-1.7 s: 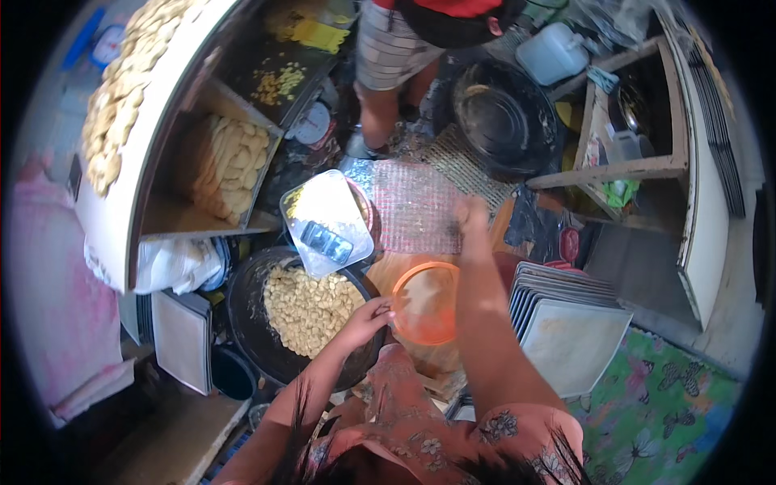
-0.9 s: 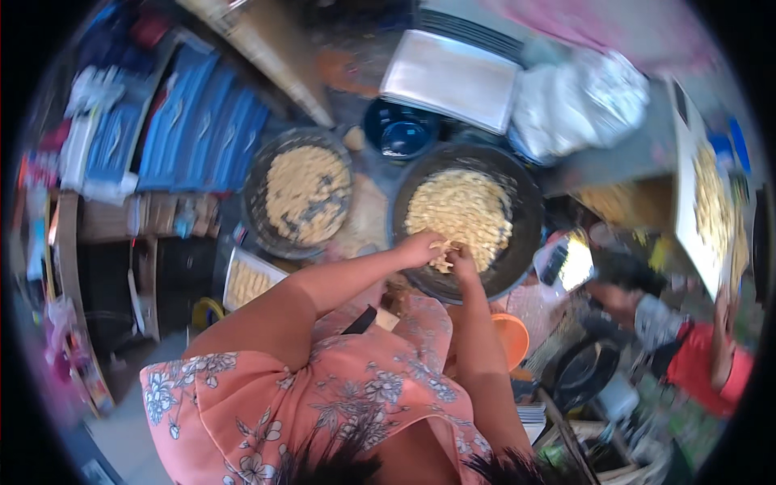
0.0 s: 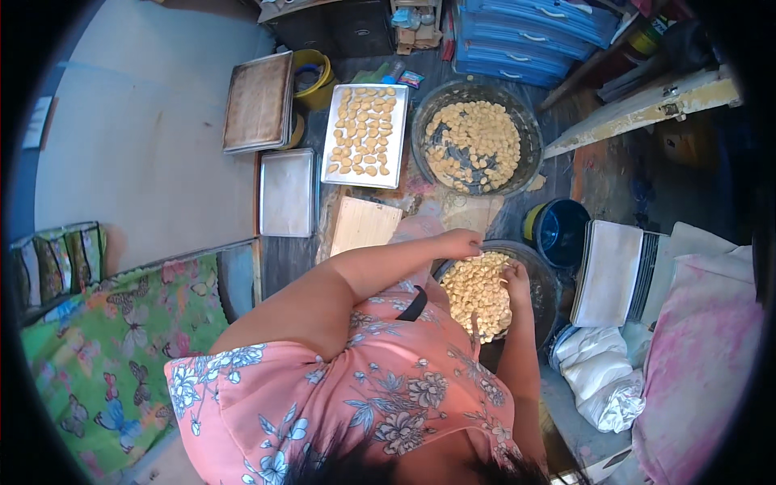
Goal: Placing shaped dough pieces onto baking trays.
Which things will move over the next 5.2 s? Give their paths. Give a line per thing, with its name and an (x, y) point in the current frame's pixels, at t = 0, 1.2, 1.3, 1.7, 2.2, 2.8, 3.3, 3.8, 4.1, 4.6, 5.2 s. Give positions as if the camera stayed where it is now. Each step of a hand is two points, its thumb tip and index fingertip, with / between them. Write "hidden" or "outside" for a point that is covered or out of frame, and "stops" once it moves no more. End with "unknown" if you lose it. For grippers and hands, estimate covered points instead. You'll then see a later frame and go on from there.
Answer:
worn white wooden door: (643, 113) (643, 113) (643, 113) (651, 114) (669, 151) (693, 202) (672, 191) (662, 180) stops
left hand: (479, 252)/(478, 242) (540, 146)/(538, 121) (560, 120)/(557, 101) (676, 104)/(669, 87) (685, 122)/(679, 108) (686, 137)/(678, 121) (642, 135)/(629, 118) (528, 126)/(509, 119) (387, 118)/(375, 123) (344, 144)/(342, 150) (354, 140)/(349, 143)
right hand: (503, 266)/(506, 258) (559, 142)/(574, 116) (601, 103)/(618, 78) (696, 95)/(703, 81) (713, 153)/(724, 147) (735, 227)/(752, 232) (737, 248)/(748, 252) (605, 200)/(606, 193) (534, 173)/(535, 164) (461, 170)/(460, 157) (435, 150)/(436, 141)

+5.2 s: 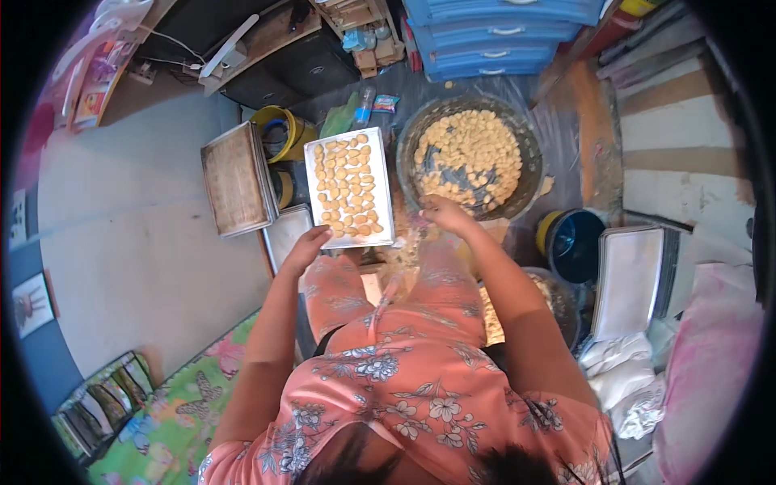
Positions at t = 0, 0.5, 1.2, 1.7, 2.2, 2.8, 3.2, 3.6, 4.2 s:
shiny metal baking tray: (287, 236) (287, 236) (287, 236) (293, 257) (297, 250) (298, 254) (277, 291) (260, 331) (276, 260)
left hand: (331, 230)/(330, 226) (331, 210)/(328, 195) (317, 194)/(311, 180) (282, 274)/(278, 277) (316, 277)/(321, 277) (315, 289)/(319, 288) (276, 316)/(272, 310) (257, 376)/(251, 363) (291, 305)/(280, 290)
right hand: (419, 213)/(420, 197) (396, 202)/(399, 188) (373, 209)/(369, 194) (292, 259)/(279, 253) (289, 280)/(279, 277) (288, 279)/(283, 275) (288, 280)/(283, 275) (299, 312)/(297, 305) (312, 252)/(311, 233)

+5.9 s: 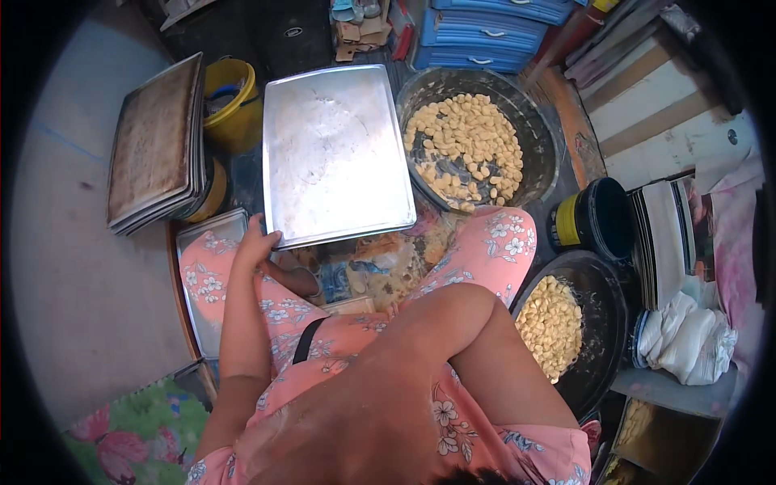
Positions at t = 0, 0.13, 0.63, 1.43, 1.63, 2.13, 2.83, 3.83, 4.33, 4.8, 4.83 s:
low wooden stool: (349, 308) (349, 308) (349, 308) (337, 310) (332, 311) (367, 307) (379, 283) stops
left hand: (279, 231)/(262, 212) (279, 230)/(260, 210) (280, 231)/(258, 210) (279, 193)/(270, 170) (313, 214)/(303, 184) (298, 202)/(282, 176) (379, 170)/(377, 150) (434, 131)/(420, 120) (452, 134)/(433, 123) (458, 148)/(446, 130) (459, 149)/(446, 131)
right hand: outside outside outside (357, 323)/(353, 306) (353, 330)/(353, 319) (408, 304)/(403, 292) (441, 203)/(442, 192) (501, 155)/(516, 166) (476, 136)/(497, 137) (470, 144)/(486, 139) (464, 146)/(482, 140)

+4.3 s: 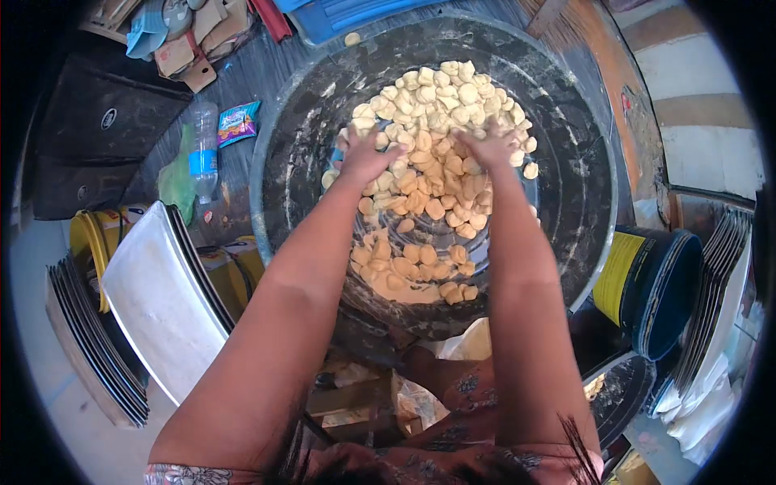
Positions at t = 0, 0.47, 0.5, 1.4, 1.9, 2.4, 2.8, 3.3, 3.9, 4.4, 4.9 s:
handful of dough pieces: (429, 172) (436, 197) (425, 199) (436, 211) (381, 174) (188, 371) (207, 370) (211, 361) stops
single dough piece: hidden hidden hidden hidden hidden hidden hidden hidden hidden (316, 392) (261, 421)
left hand: (409, 148)/(375, 127) (425, 175)/(399, 134) (427, 176)/(400, 134) (423, 223)/(430, 183) (365, 213)/(363, 125) (198, 375)/(155, 343) (202, 382)/(166, 353) (199, 420)/(188, 409) (203, 472)/(198, 467) (337, 421)/(337, 416) (320, 394)/(309, 386)
right hand: (457, 131)/(495, 116) (446, 159)/(476, 129) (437, 162)/(469, 131) (427, 233)/(447, 181) (388, 218)/(398, 112) (213, 392)/(158, 343) (222, 378)/(185, 350) (246, 421)/(219, 403) (228, 438)/(199, 429) (263, 395)/(236, 373) (264, 424)/(238, 406)

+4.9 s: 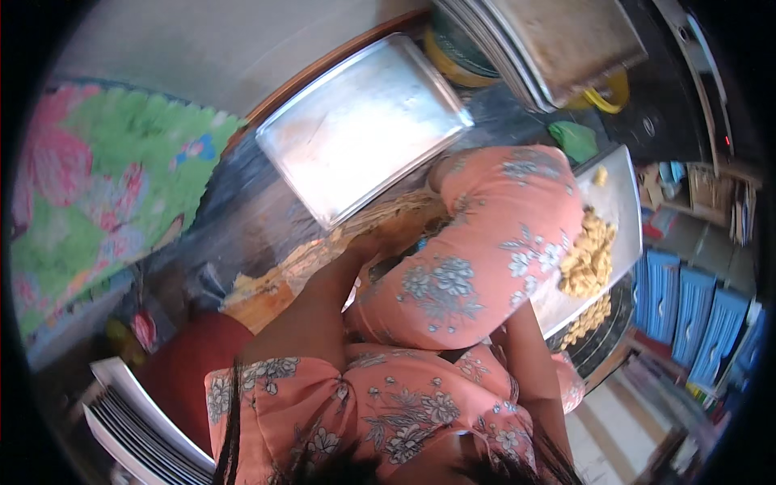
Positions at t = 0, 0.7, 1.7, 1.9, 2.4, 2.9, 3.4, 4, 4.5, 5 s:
handful of dough pieces: (587, 255) (596, 274) (584, 272) stops
single dough piece: (455, 225) (609, 163) (626, 231) (637, 218) (647, 221) (651, 240) hidden hidden (663, 248) (663, 248)
left hand: (407, 244)/(411, 230) (624, 180)/(624, 161) (619, 229)/(631, 226) (630, 218)/(641, 213) (640, 220)/(652, 217) (645, 232)/(651, 233) (641, 247)/(651, 251) (643, 251)/(647, 250) (640, 196)/(646, 192) (641, 230)/(653, 224)
right hand: (498, 259)/(515, 231) (596, 275)/(627, 274) (630, 257)/(639, 252) (623, 257)/(635, 243) (648, 242)/(653, 243) (645, 257)/(649, 255) (645, 263)/(650, 264) (641, 275)/(652, 275) (649, 288)/(655, 284) (636, 259)/(656, 256)

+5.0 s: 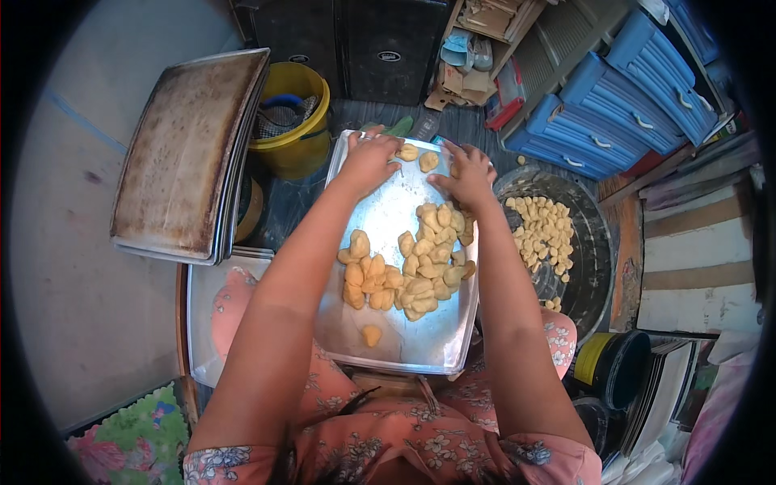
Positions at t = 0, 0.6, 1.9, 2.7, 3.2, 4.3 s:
left hand: (396, 165)/(399, 141) (399, 162)/(402, 137) (357, 181)/(356, 164) (412, 187)/(415, 171) (430, 183)/(430, 165) (384, 189)/(383, 177)
right hand: (433, 180)/(447, 146) (450, 176)/(457, 155) (417, 197)/(423, 179) (445, 187)/(452, 171) (445, 189)/(460, 176) (417, 196)/(422, 176)

